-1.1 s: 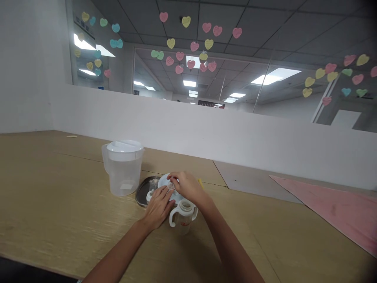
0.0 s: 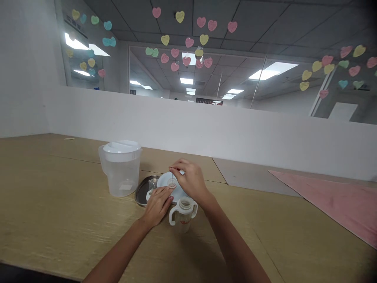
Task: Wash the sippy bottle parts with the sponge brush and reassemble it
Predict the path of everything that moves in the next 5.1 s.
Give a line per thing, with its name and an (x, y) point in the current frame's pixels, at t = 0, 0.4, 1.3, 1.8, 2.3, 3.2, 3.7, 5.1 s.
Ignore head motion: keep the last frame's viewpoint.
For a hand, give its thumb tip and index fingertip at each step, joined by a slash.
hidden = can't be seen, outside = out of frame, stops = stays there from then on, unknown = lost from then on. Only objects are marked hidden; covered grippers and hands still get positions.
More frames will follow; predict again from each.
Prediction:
thin wire straw brush: (172, 178) (168, 173) (180, 187) (176, 189) (170, 192) stops
weighted straw with round disc top: (171, 186) (172, 184) (173, 197) (174, 186) (177, 181) (183, 170) (186, 183) (187, 205)
white screw collar ring: (150, 195) (150, 195) (150, 195) (150, 195) (150, 191) (152, 184) (155, 184) (163, 187)
clear silicone nipple: hidden hidden hidden hidden hidden (147, 184) (150, 183) (157, 186)
left hand: (172, 198)/(176, 188) (172, 198)/(177, 189) (171, 198)/(177, 192) (171, 198)/(175, 195) (150, 190)/(151, 188) (150, 184)/(150, 182) (151, 185)/(152, 182) (153, 185)/(156, 183)
right hand: (171, 168)/(168, 171) (182, 159)/(178, 161) (189, 183)/(184, 179) (174, 191)/(171, 191) (180, 196)/(178, 196) (182, 176)/(182, 179) (186, 194)/(184, 193) (163, 195)/(162, 184)

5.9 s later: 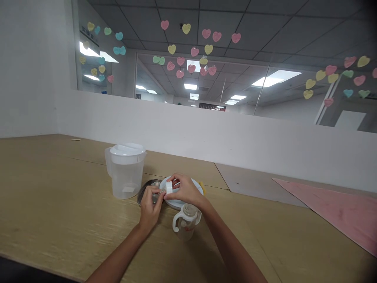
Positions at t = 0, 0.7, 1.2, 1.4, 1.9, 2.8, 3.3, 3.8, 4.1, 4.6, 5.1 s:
white screw collar ring: (169, 187) (191, 173) (187, 203) (187, 205) (185, 207) (184, 206) (184, 211) stops
clear silicone nipple: (163, 190) (183, 173) (186, 195) (187, 197) (186, 203) (186, 199) hidden hidden hidden hidden (186, 204)
clear dome bottle cap: (155, 190) (155, 190) (155, 190) (155, 190) (155, 190) (155, 190) (155, 190) (155, 190) (155, 192) (156, 187) (181, 188)
left hand: (162, 193)/(160, 193) (183, 225)/(179, 207) (180, 220)/(176, 219) (179, 220)/(175, 219) (179, 219)/(175, 219) (180, 220)/(176, 207) (184, 224)/(181, 200) (154, 190)/(156, 184) (157, 194)/(157, 187) (154, 192)/(150, 185) (173, 213)/(165, 186)
right hand: (164, 199)/(168, 185) (185, 178)/(183, 171) (186, 209)/(182, 195) (186, 208)/(182, 201) (178, 198)/(190, 202) (182, 213)/(177, 193) (176, 202)/(182, 200) (173, 206)/(181, 196) (173, 206)/(180, 196) (166, 198)/(169, 174) (183, 197)/(175, 178)

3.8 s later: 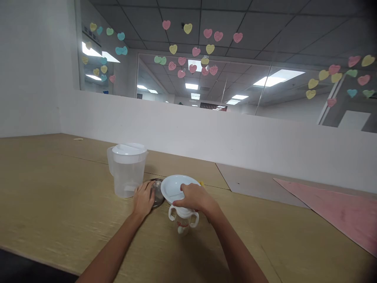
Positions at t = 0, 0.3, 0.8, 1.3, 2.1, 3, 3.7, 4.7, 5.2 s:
clear dome bottle cap: (157, 189) (156, 191) (157, 186) (182, 187) (186, 190) (184, 199) (187, 197) hidden hidden
left hand: (155, 189)/(157, 184) (158, 193)/(158, 187) (155, 191)/(151, 184) (174, 212)/(166, 185) (183, 217)/(181, 202) (183, 217)/(181, 204) (188, 228)/(180, 212) (187, 226)/(180, 211) unknown
right hand: (174, 205)/(181, 196) (173, 205)/(181, 195) (167, 197)/(170, 174) (184, 196)/(175, 177) (189, 196)/(182, 185) (187, 212)/(180, 200) (185, 213)/(182, 199) (186, 200)/(185, 196) (166, 192)/(174, 202)

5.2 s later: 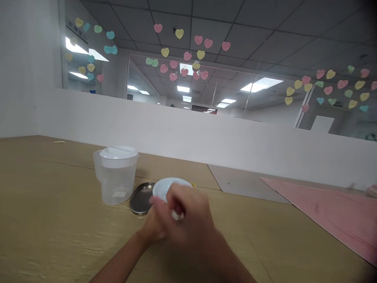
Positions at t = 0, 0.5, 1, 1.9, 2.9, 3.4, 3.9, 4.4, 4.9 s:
white screw collar ring: (181, 209) (181, 210) (180, 210) (178, 209) (180, 186) (176, 189) (170, 189) (175, 189) (181, 198)
clear silicone nipple: (182, 202) (182, 204) (181, 204) (179, 204) (181, 181) (180, 186) (173, 185) (177, 184) (184, 193)

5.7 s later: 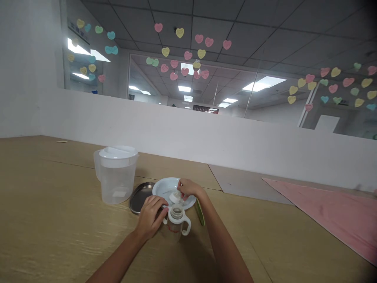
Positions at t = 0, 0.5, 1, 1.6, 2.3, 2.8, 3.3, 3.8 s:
white screw collar ring: (176, 197) (179, 201) (167, 189) (159, 197) stops
clear silicone nipple: (178, 193) (180, 197) (169, 186) (166, 191) (162, 196) (165, 193) hidden hidden
left hand: (167, 208)/(168, 208) (167, 208)/(169, 208) (163, 203)/(159, 188) (162, 201)/(160, 189) (162, 205)/(161, 192) (163, 203)/(161, 190) (161, 200)/(158, 189) (164, 201)/(162, 189)
right hand: (180, 190)/(178, 192) (185, 196)/(179, 195) (172, 184)/(170, 182) (158, 197)/(153, 187) (162, 196)/(153, 188) (168, 192)/(161, 178) (173, 187)/(175, 180) (174, 200)/(174, 192)

